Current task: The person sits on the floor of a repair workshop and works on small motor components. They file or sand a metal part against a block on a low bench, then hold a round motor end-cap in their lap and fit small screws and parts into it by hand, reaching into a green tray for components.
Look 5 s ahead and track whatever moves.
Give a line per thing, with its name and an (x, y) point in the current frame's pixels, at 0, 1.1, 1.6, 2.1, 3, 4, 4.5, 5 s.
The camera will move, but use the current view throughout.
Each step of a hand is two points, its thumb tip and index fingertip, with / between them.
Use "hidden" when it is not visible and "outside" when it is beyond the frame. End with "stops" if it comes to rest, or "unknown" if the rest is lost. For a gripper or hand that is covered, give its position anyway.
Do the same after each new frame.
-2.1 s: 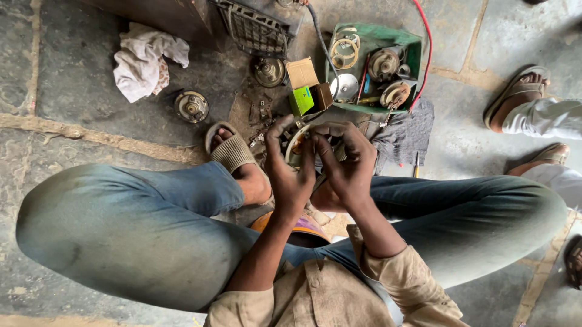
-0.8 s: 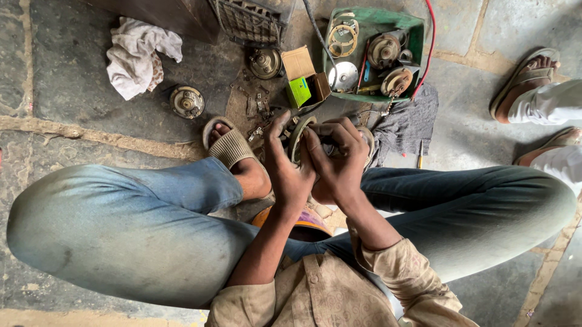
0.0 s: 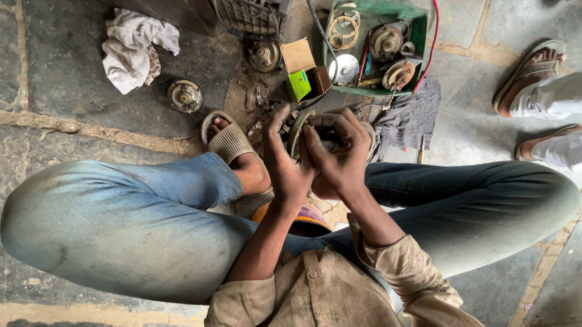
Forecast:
round metal motor end-cap: (299, 132) (302, 133) (300, 132) (302, 133) (302, 131) (300, 131) (285, 129) (308, 130)
left hand: (309, 132)/(283, 109) (311, 133)/(285, 111) (309, 133)/(282, 112) (309, 132)/(283, 110) (312, 130)/(280, 106) (308, 130)/(285, 107) (283, 121)/(273, 111) (304, 127)/(289, 110)
right hand: (308, 131)/(312, 123) (312, 129)/(315, 124) (310, 129)/(317, 123) (310, 129)/(317, 126) (312, 127)/(317, 123) (309, 127)/(313, 123) (324, 113)/(317, 111) (329, 109)/(318, 113)

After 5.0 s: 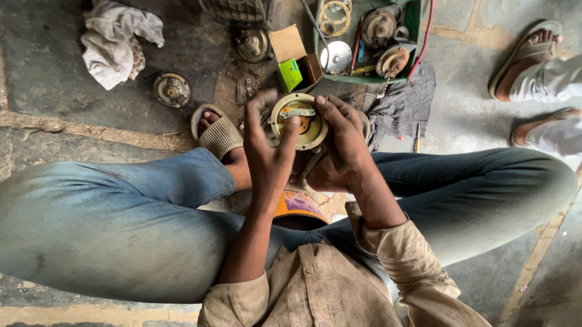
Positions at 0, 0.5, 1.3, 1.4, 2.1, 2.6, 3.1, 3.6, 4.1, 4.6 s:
round metal motor end-cap: (299, 122) (306, 131) (300, 126) (300, 126) (302, 126) (300, 126) (311, 125) (275, 118) (260, 123) (273, 123)
left hand: (294, 118)/(278, 101) (306, 130)/(303, 115) (304, 122)/(296, 110) (303, 122)/(297, 109) (304, 121)/(303, 111) (308, 122)/(306, 113) (332, 146)/(309, 113) (270, 121)/(270, 103) (268, 122)/(258, 106) (272, 123)/(267, 110)
right hand: (320, 99)/(309, 104) (322, 103)/(313, 112) (324, 102)/(307, 107) (323, 103)/(307, 108) (326, 103)/(310, 109) (325, 103)/(308, 109) (322, 100)/(314, 110) (320, 110)/(305, 118) (324, 93)/(323, 95) (359, 68)/(353, 59)

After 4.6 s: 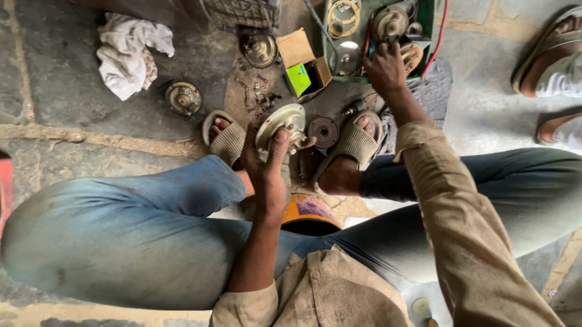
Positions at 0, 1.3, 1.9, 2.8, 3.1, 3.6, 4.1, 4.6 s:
round metal motor end-cap: (281, 131) (282, 137) (289, 141) (299, 140) (298, 138) stops
small yellow-handled screwdriver: hidden (333, 152) (342, 154) (341, 154) (341, 151) (345, 153) (340, 153) (343, 158)
left hand: (280, 132)/(276, 118) (292, 141)/(282, 120) (300, 144)/(290, 122) (316, 148)/(303, 131) (313, 146)/(302, 130) (309, 143)/(299, 129) (310, 141)/(301, 130) (309, 138)/(301, 128)
right hand: (370, 67)/(365, 58) (340, 159)/(338, 137) (341, 155)/(354, 145) (344, 157)/(352, 150) (343, 158)/(354, 150) (343, 154)/(355, 146) (349, 153)/(350, 152) (345, 154)/(348, 158)

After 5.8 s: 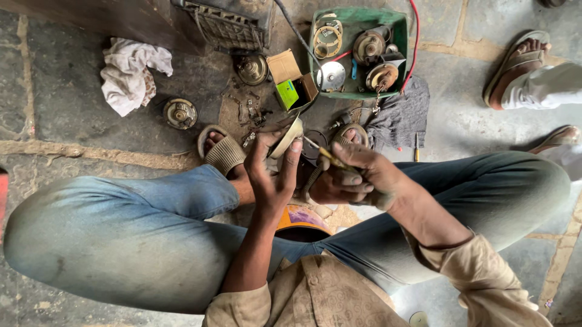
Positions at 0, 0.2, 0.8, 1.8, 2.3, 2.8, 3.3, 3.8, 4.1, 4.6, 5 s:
round metal motor end-cap: (286, 139) (287, 137) (291, 139) (315, 151) (315, 151) (312, 150) (319, 167) (267, 154) (260, 153) (260, 156) (268, 153)
small yellow-handled screwdriver: (328, 155) (326, 151) (331, 159) (342, 142) (338, 145) (343, 137) (334, 124) (309, 111) stops
left hand: (297, 143)/(290, 136) (299, 144)/(291, 136) (302, 146)/(295, 136) (330, 169)/(298, 118) (333, 167)/(298, 115) (314, 162)/(282, 117) (286, 157)/(302, 149) (237, 146)/(254, 134) (232, 142)/(249, 131) (230, 146)/(246, 133) (236, 144)/(256, 132)
right hand: (330, 149)/(323, 164) (329, 168)/(337, 154) (333, 152)/(331, 175) (343, 135)/(341, 142) (342, 136)/(336, 149) (342, 138)/(335, 145) (331, 122)/(329, 114) (530, 134)/(548, 104) (357, 208)/(350, 194) (529, 149)/(542, 126) (289, 182)/(298, 178)

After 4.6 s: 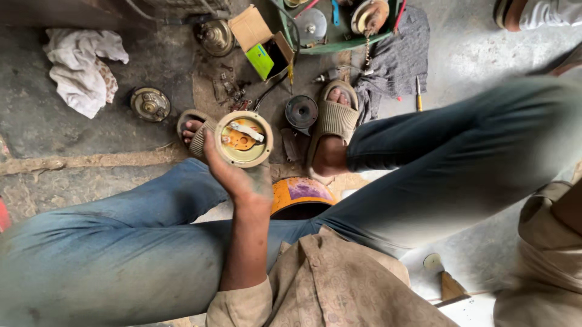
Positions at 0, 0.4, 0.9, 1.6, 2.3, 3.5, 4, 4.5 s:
round metal motor end-cap: (243, 139) (251, 134) (250, 134) (257, 132) (260, 129) (264, 125) (268, 131) (271, 130)
small steel spanner: hidden hidden hidden hidden hidden (283, 142) (289, 117) (287, 114)
left hand: (206, 136)/(222, 116) (212, 132)/(234, 112) (212, 132)/(233, 113) (218, 129)/(240, 110) (224, 123)/(241, 105) (257, 122)/(256, 116) (250, 121)/(255, 119) (252, 119)/(257, 120)
right hand: (557, 85)/(577, 54) (287, 151)/(295, 145) (285, 149)/(298, 143) (281, 156)/(267, 142) (285, 154)/(279, 145) (282, 123)/(270, 127) (283, 119)/(284, 115) (282, 116)/(284, 112)

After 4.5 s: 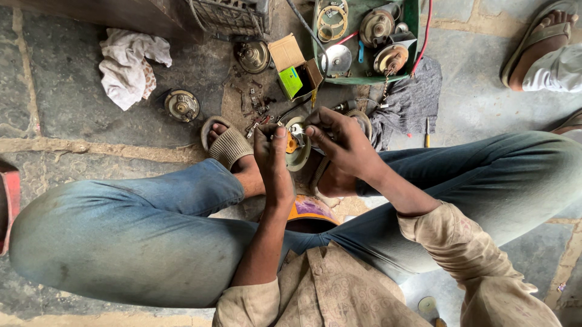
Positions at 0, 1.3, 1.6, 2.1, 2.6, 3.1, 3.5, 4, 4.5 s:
small steel spanner: (311, 131) (304, 156) (310, 136) (312, 128) (308, 130) (306, 135) (309, 133) (315, 129) (303, 149)
left hand: (278, 131)/(281, 133) (280, 132)/(279, 132) (274, 131)/(276, 133) (283, 130)/(283, 134) (273, 128)/(274, 131) (281, 132)/(282, 133) (279, 131)/(279, 134) (290, 131)/(288, 137) (282, 135)/(282, 136)
right hand: (307, 131)/(308, 129) (306, 141)/(296, 147) (309, 135)/(307, 134) (316, 135)/(323, 128) (312, 127)/(311, 132) (301, 147)/(304, 148) (311, 133)/(318, 137) (333, 140)/(323, 126) (304, 150)/(308, 167)

